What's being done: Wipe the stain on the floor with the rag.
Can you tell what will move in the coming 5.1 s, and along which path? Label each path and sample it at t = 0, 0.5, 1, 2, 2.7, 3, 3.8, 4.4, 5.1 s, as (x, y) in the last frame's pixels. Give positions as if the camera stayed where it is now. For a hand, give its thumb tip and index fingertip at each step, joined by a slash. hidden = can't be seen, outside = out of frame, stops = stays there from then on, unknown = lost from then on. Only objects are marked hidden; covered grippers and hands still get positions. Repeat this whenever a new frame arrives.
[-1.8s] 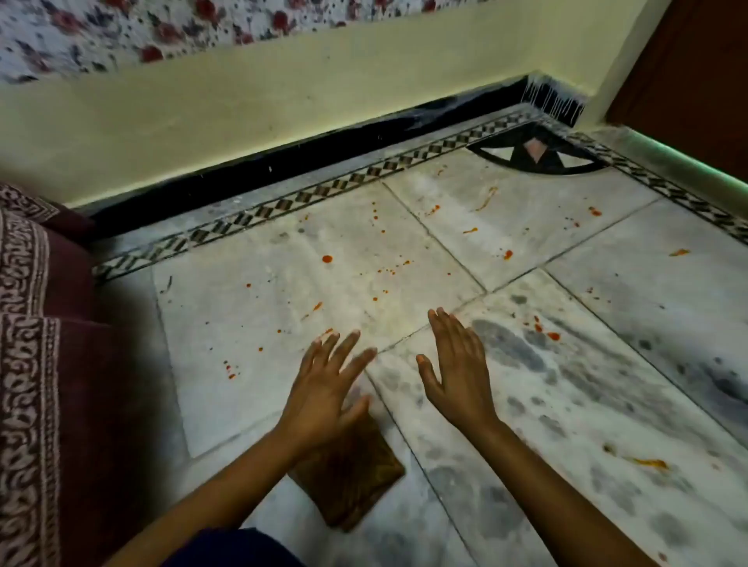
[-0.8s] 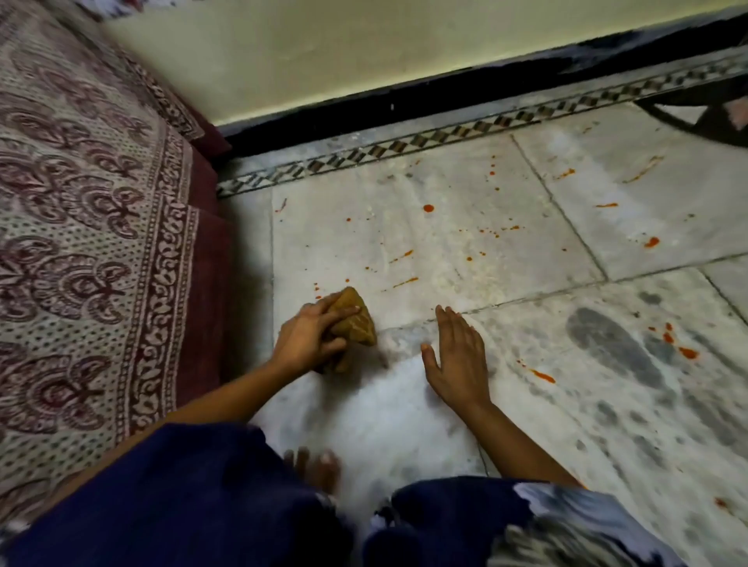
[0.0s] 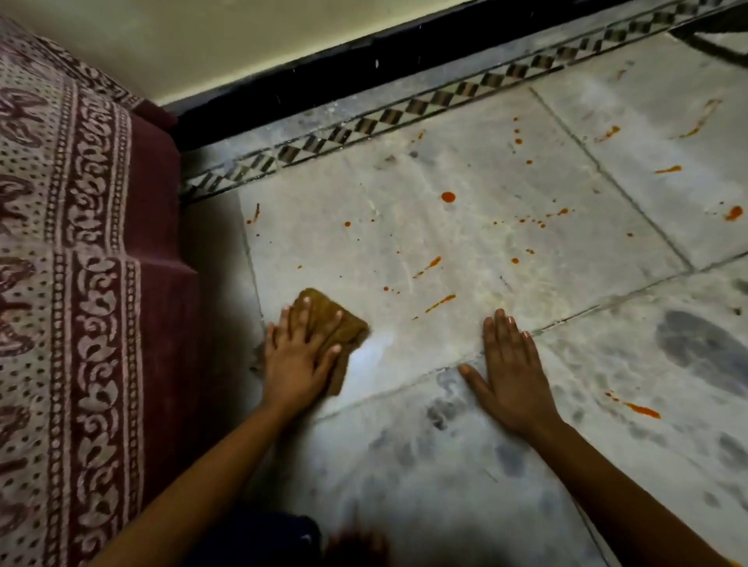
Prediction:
folded brown rag: (316, 339) (280, 315) (294, 331) (377, 316) (406, 267) (442, 310) (398, 264) (363, 283) (319, 243)
left hand: (338, 345)/(334, 314) (304, 319)/(304, 295) (324, 342)/(325, 303) (403, 331)/(407, 301) (437, 274)/(437, 245) (471, 347)/(484, 312) (433, 273)/(432, 239) (397, 291)/(401, 259) (350, 240)/(343, 216)
right hand: (463, 356)/(490, 321) (462, 352)/(496, 331) (462, 360)/(488, 321) (483, 340)/(506, 301) (490, 346)/(528, 310) (498, 354)/(539, 320) (484, 345)/(520, 311) (424, 307)/(442, 272) (426, 309)/(443, 272)

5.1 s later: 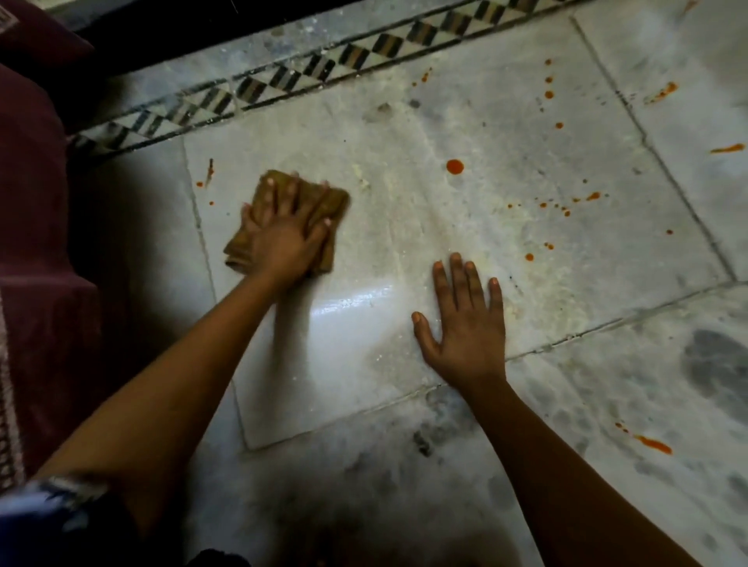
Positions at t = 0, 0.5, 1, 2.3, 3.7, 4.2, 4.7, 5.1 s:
folded brown rag: (289, 224) (243, 251) (193, 205) (342, 151) (434, 163) (490, 230) (514, 223) (512, 216)
left hand: (329, 217)/(322, 183) (283, 243)/(275, 205) (219, 187)/(201, 158) (385, 154)/(382, 117) (483, 167)/(484, 132) (535, 221)/(525, 176) (556, 219)/(558, 178) (546, 210)/(551, 172)
right hand: (419, 311)/(442, 265) (405, 301)/(430, 251) (372, 271)/(384, 226) (422, 292)/(437, 247) (553, 308)/(603, 279) (591, 316)/(641, 289) (591, 317)/(643, 290) (625, 316)/(681, 292)

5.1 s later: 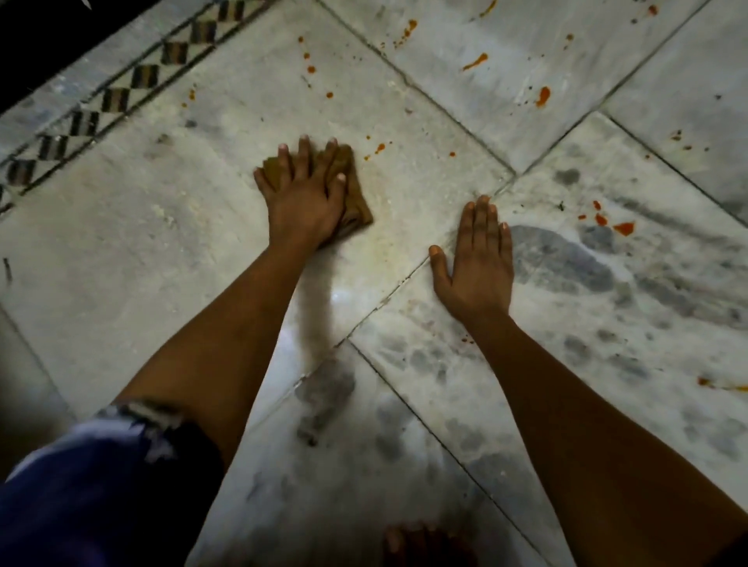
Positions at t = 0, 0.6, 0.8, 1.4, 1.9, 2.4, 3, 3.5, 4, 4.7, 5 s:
folded brown rag: (317, 194) (324, 160) (401, 158) (424, 170) (365, 195) (282, 158) (166, 159) (161, 139) (206, 137) (250, 64) (304, 73)
left hand: (339, 178)/(331, 141) (361, 143)/(356, 111) (449, 155)/(448, 120) (469, 181)/(481, 150) (399, 221)/(421, 176) (313, 159)/(318, 122) (196, 142)/(183, 112) (192, 120)/(173, 90) (248, 144)/(238, 99) (284, 49)/(274, 17) (339, 69)/(337, 32)
right hand: (437, 243)/(475, 203) (437, 243)/(476, 202) (437, 243)/(474, 206) (438, 243)/(474, 208) (437, 243)/(472, 207) (363, 183)/(385, 141) (346, 190)/(373, 145) (347, 191)/(374, 147) (348, 190)/(373, 147) (393, 165)/(420, 127) (393, 165)/(420, 129)

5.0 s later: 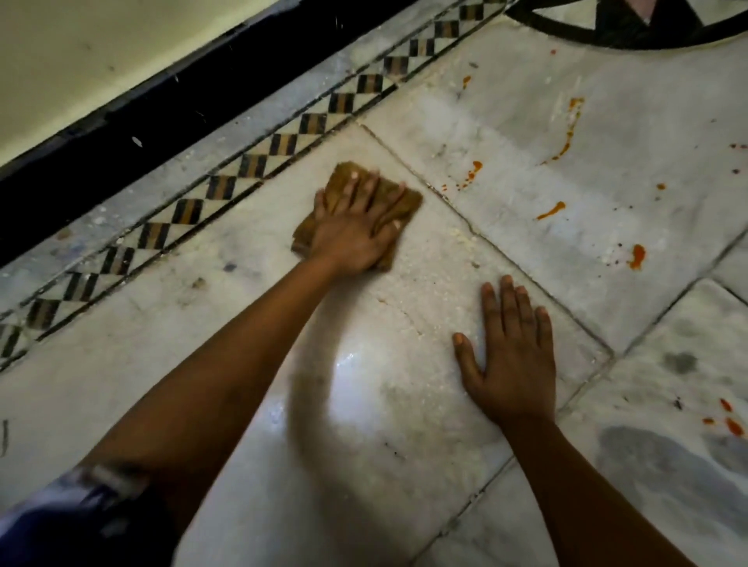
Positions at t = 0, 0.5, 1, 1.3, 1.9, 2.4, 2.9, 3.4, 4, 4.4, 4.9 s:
folded brown rag: (356, 217) (391, 239) (397, 224) (387, 272) (336, 284) (354, 248) (353, 320) (443, 223) (468, 165) (479, 148) (479, 163)
left hand: (397, 217)/(395, 176) (432, 250)/(439, 215) (436, 225)/(437, 189) (426, 285)/(431, 239) (377, 291)/(373, 246) (391, 246)/(388, 205) (358, 272)/(364, 243) (472, 158)/(468, 127) (504, 154)/(490, 125) (517, 151)/(507, 116) (515, 171)/(502, 130)
right hand: (460, 333)/(489, 285) (459, 333)/(491, 285) (459, 333)/(491, 285) (459, 333)/(488, 286) (460, 333)/(490, 287) (460, 333)/(487, 288) (490, 311)/(520, 255) (646, 314)/(700, 267) (629, 274)/(670, 245) stops

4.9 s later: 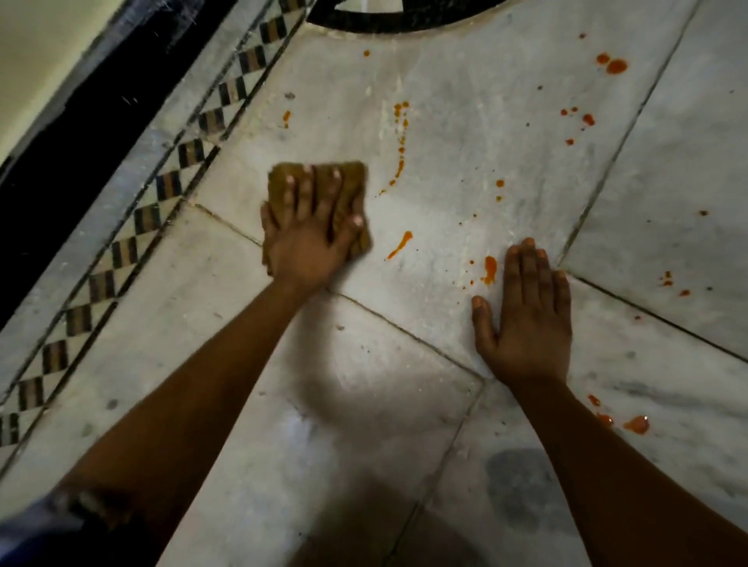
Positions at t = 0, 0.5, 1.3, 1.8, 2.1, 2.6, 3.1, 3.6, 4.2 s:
folded brown rag: (317, 216) (292, 111) (336, 81) (379, 88) (366, 150) (345, 164) (366, 204) (363, 217) (457, 245)
left hand: (352, 215)/(330, 171) (317, 101)/(299, 76) (360, 69)/(348, 44) (423, 91)/(410, 54) (399, 152)/(392, 112) (376, 163)/(372, 126) (404, 221)/(401, 170) (398, 227)/(399, 182) (515, 244)/(515, 191)
right hand: (481, 292)/(520, 248) (481, 294)/(519, 250) (480, 294)/(515, 249) (480, 296)/(515, 251) (480, 294)/(516, 249) (481, 293)/(516, 248) (480, 294)/(518, 248) (516, 290)/(550, 246) (541, 276)/(578, 237)

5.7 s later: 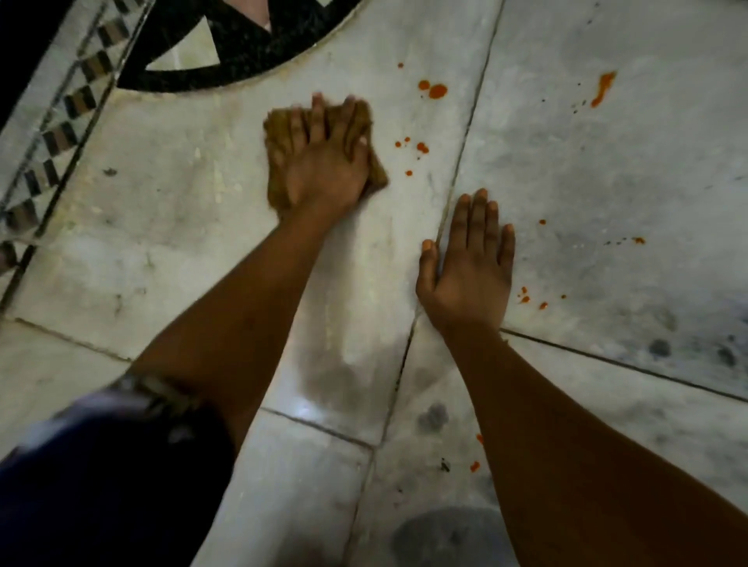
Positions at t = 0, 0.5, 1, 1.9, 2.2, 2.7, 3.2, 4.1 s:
folded brown rag: (323, 157) (372, 130) (389, 159) (369, 65) (395, 134) (424, 71) (363, 87) (304, 314)
left hand: (358, 140)/(342, 100) (412, 118)/(409, 74) (432, 172)/(447, 132) (416, 61)/(418, 21) (446, 145)/(466, 99) (474, 74)/(485, 30) (412, 87)/(413, 45) (354, 309)/(362, 264)
right hand: (430, 239)/(470, 197) (431, 239)/(471, 198) (432, 238)/(471, 197) (431, 240)/(471, 199) (432, 240)/(471, 200) (431, 239)/(470, 199) (430, 241)/(469, 201) (431, 267)/(467, 221)

